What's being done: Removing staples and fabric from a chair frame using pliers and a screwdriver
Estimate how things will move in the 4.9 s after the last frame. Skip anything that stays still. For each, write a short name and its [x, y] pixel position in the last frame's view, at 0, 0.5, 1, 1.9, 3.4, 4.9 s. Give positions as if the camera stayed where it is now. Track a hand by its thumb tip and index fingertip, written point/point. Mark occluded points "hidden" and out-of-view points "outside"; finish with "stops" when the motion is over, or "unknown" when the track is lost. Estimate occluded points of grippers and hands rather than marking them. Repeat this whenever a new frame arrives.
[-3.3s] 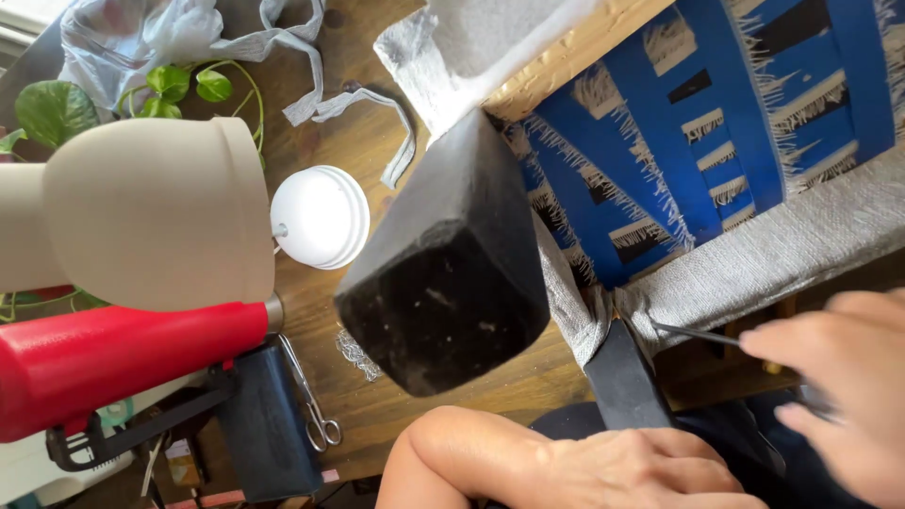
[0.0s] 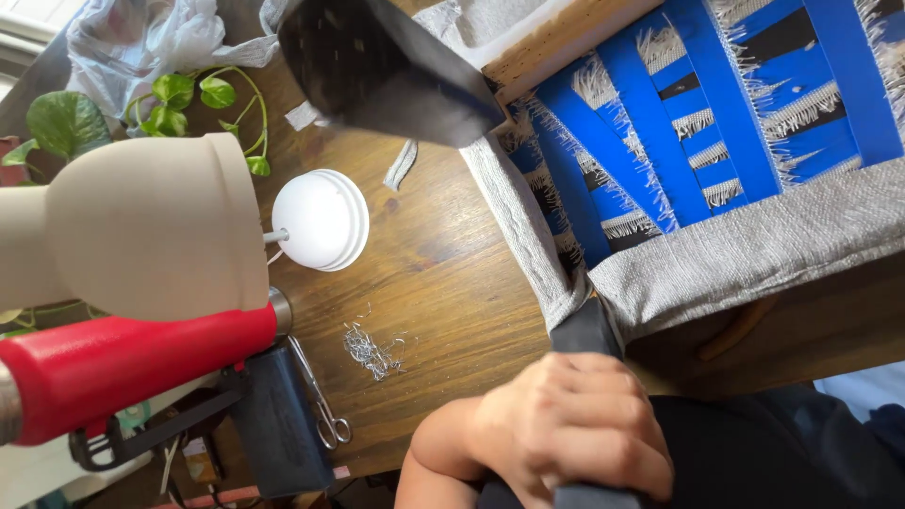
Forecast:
upholstered chair frame with blue webbing and black legs: [700, 163] [711, 171] [681, 137] [670, 142] stops
yellow-handled pliers: [735, 328] [735, 328] [735, 328] [867, 391] [613, 259] [634, 495]
grey fabric strip: [601, 290] [601, 290] [602, 273] hidden [606, 271] [523, 330]
left hand: [577, 503]/[663, 484] [611, 299]/[619, 280] [598, 261]/[596, 247] [714, 278]/[686, 263] [616, 242]/[604, 248] [544, 362]/[537, 336]

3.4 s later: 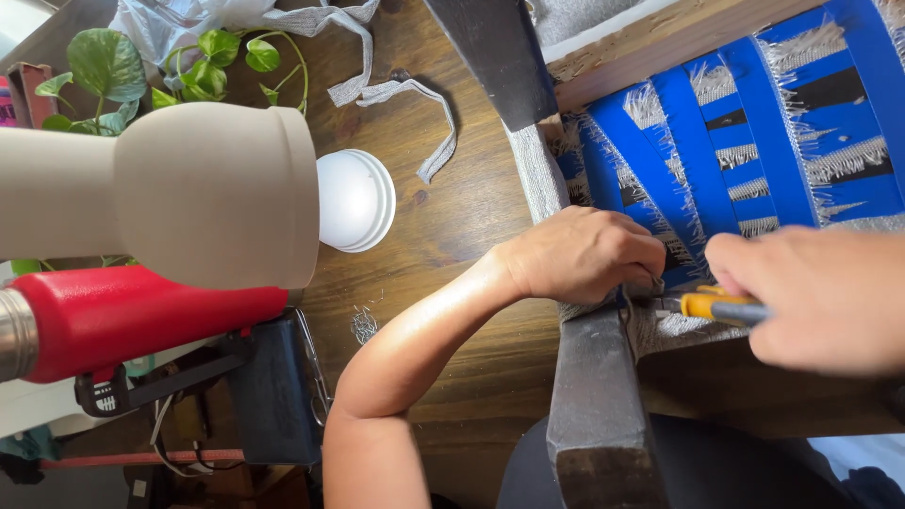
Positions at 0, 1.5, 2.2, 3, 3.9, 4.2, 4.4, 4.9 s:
yellow-handled pliers: [707, 305] outside [579, 475] outside [756, 216] [768, 175] [769, 162] [659, 191]
grey fabric strip: [639, 300] [547, 333] [505, 312] [667, 246] [649, 210] [653, 203] [656, 199] [648, 205]
left hand: [653, 274]/[640, 277] [557, 378]/[553, 351] [460, 338]/[479, 307] [756, 190]/[790, 194] [677, 179]/[729, 105] [672, 163]/[716, 92] [672, 158]/[713, 92] [676, 147]/[707, 82]
right hand: [779, 334]/[759, 303] [737, 480]/[705, 416] [697, 441]/[667, 400] [788, 484]/[744, 418] [791, 293]/[775, 304] [790, 290]/[770, 309] [786, 283]/[746, 309] [758, 287]/[740, 295]

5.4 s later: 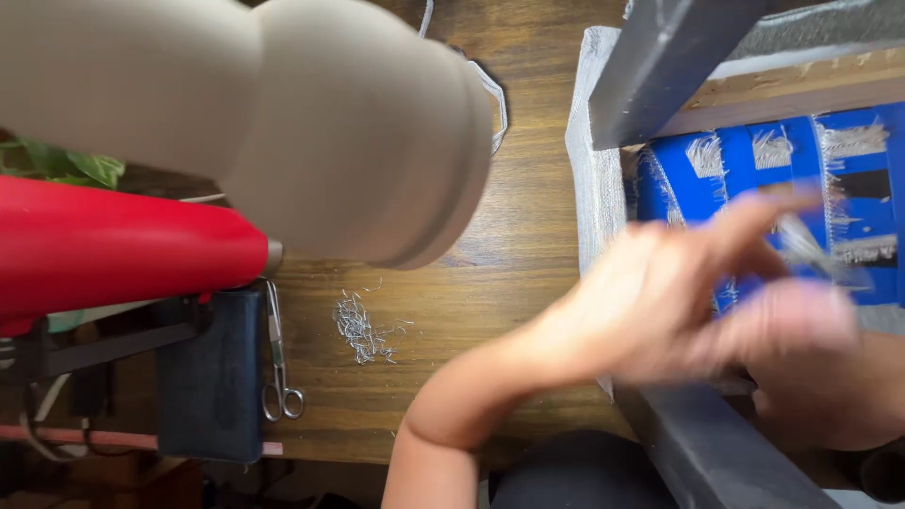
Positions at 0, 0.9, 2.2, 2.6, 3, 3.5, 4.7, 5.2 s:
upholstered chair frame with blue webbing and black legs: [756, 191] [795, 312] [810, 365] [813, 360] [809, 377] [793, 363] [792, 361] [791, 350]
yellow-handled pliers: [738, 382] [727, 430] [685, 376] [737, 376] [733, 378] [738, 339] [686, 366] [712, 378]
left hand: [809, 336]/[829, 213] outside outside outside outside outside outside outside
right hand: [748, 385]/[751, 379] [713, 453]/[686, 436] [695, 422]/[702, 390] [713, 396]/[704, 401] [790, 415]/[754, 389] [866, 372]/[867, 363] [693, 409]/[718, 385] [711, 411]/[720, 407]

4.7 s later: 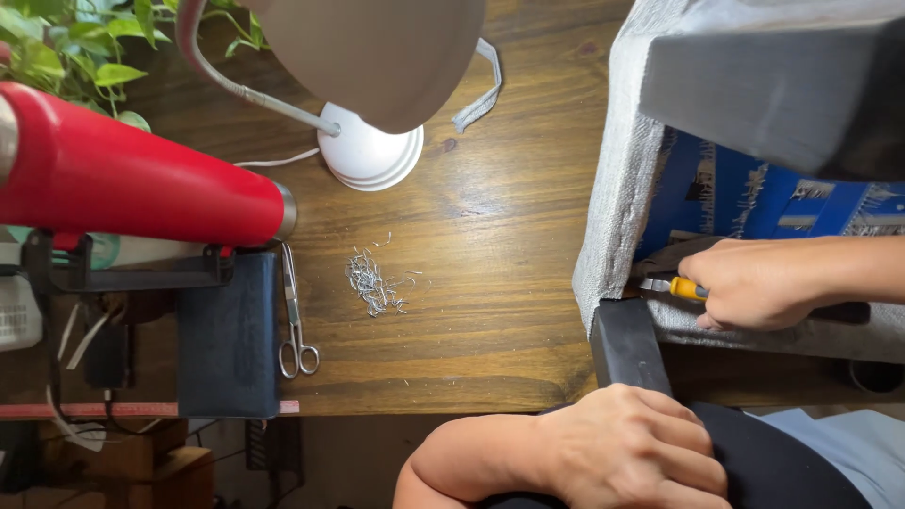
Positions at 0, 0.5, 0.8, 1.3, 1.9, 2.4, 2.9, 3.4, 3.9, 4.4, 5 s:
upholstered chair frame with blue webbing and black legs: [778, 198] [775, 195] [747, 162] [800, 175] [748, 184] [706, 172] [730, 183] [718, 186] [723, 193] [735, 198] [748, 220]
yellow-handled pliers: [689, 288] [713, 288] [692, 279] [728, 296] [709, 249] [635, 273] [638, 279] [647, 274] [678, 267] [704, 282] [685, 275]
left hand: [697, 498]/[711, 499] [709, 502]/[739, 501] [709, 481]/[758, 474] outside/[691, 490] [584, 489]/[648, 474] [577, 448]/[634, 457] [549, 444]/[620, 457] [557, 453]/[616, 464] [541, 470]/[600, 467] [605, 312]/[611, 258] [606, 262]/[611, 261]
right hand: [698, 328]/[721, 303] [715, 321]/[724, 315] [696, 311]/[708, 297] [759, 318]/[711, 297] [680, 273]/[711, 284] [666, 289]/[678, 302] [666, 291]/[675, 301] [640, 305]/[657, 299] [663, 290]/[702, 281] [606, 229]/[636, 215] [672, 298]/[701, 302]

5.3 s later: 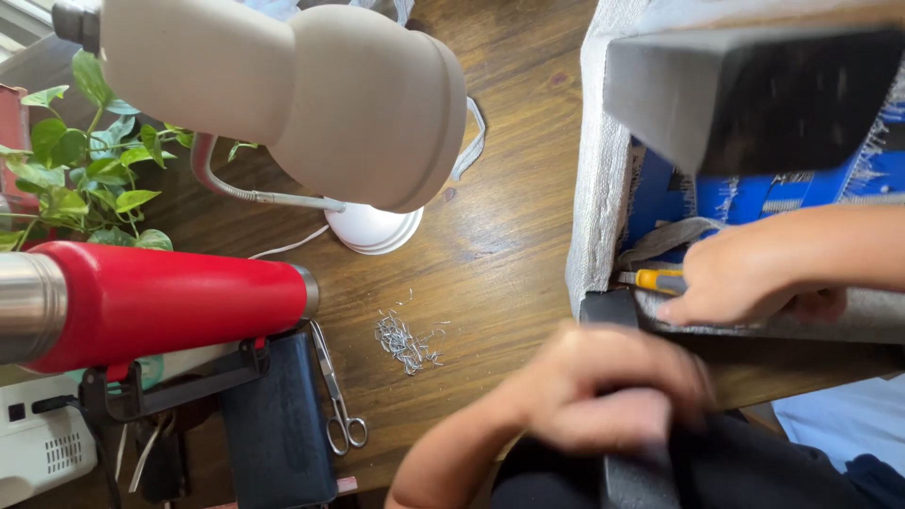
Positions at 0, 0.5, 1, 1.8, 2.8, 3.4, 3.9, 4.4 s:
upholstered chair frame with blue webbing and black legs: [756, 184] [745, 208] [722, 216] [727, 220] [747, 210] [747, 175] [697, 107] [697, 107]
yellow-handled pliers: [665, 281] [662, 300] [695, 311] [677, 311] [684, 306] [711, 285] [855, 267] [731, 428]
grey fabric strip: [679, 230] [679, 230] [679, 230] [679, 230] [679, 230] [695, 204] [854, 117] [739, 359]
left hand: [656, 397]/[687, 397] [650, 466]/[673, 469] [640, 461]/[666, 470] [649, 466]/[667, 473] [658, 460]/[674, 469] [648, 439]/[677, 440] [624, 190]/[686, 202] outside
right hand: [650, 308]/[738, 298] [707, 344]/[713, 319] [711, 352]/[699, 350] [688, 347]/[704, 338] [676, 305]/[659, 345] [753, 326]/[755, 282] [864, 307]/[863, 221] [781, 436]/[784, 368]

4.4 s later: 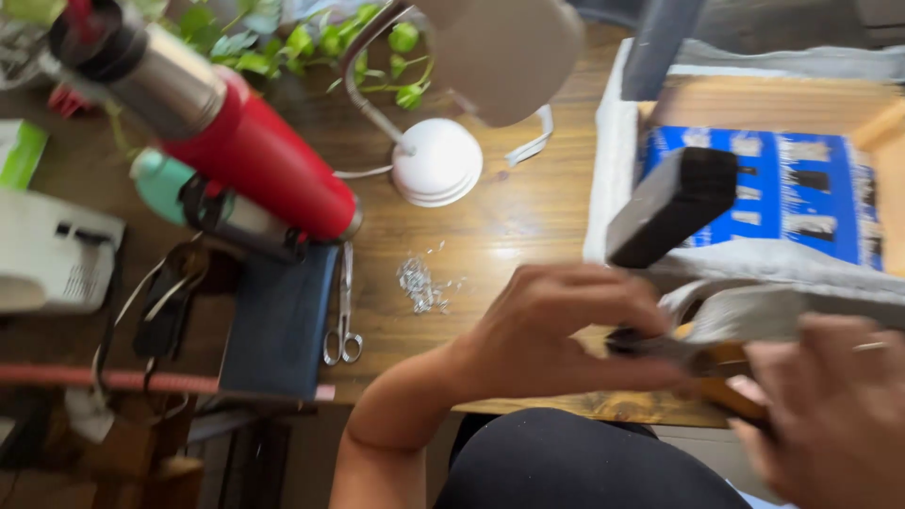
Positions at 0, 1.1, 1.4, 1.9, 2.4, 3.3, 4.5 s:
yellow-handled pliers: [707, 365] [515, 329] [476, 335] stops
grey fabric strip: [728, 304] [456, 255] [470, 255] [493, 281] [487, 291] [495, 309] [505, 299]
left hand: [676, 367]/[658, 338] [460, 259]/[466, 264] [485, 261]/[491, 272] [497, 282]/[494, 276] [494, 284]/[491, 288] [504, 302]/[492, 310] [501, 317]/[507, 316]
right hand: [742, 412]/[759, 344] [544, 326]/[545, 304] [486, 298]/[489, 271] [521, 274]/[511, 278] [511, 280]/[504, 270] [509, 297]/[505, 296] [518, 315]/[517, 313]

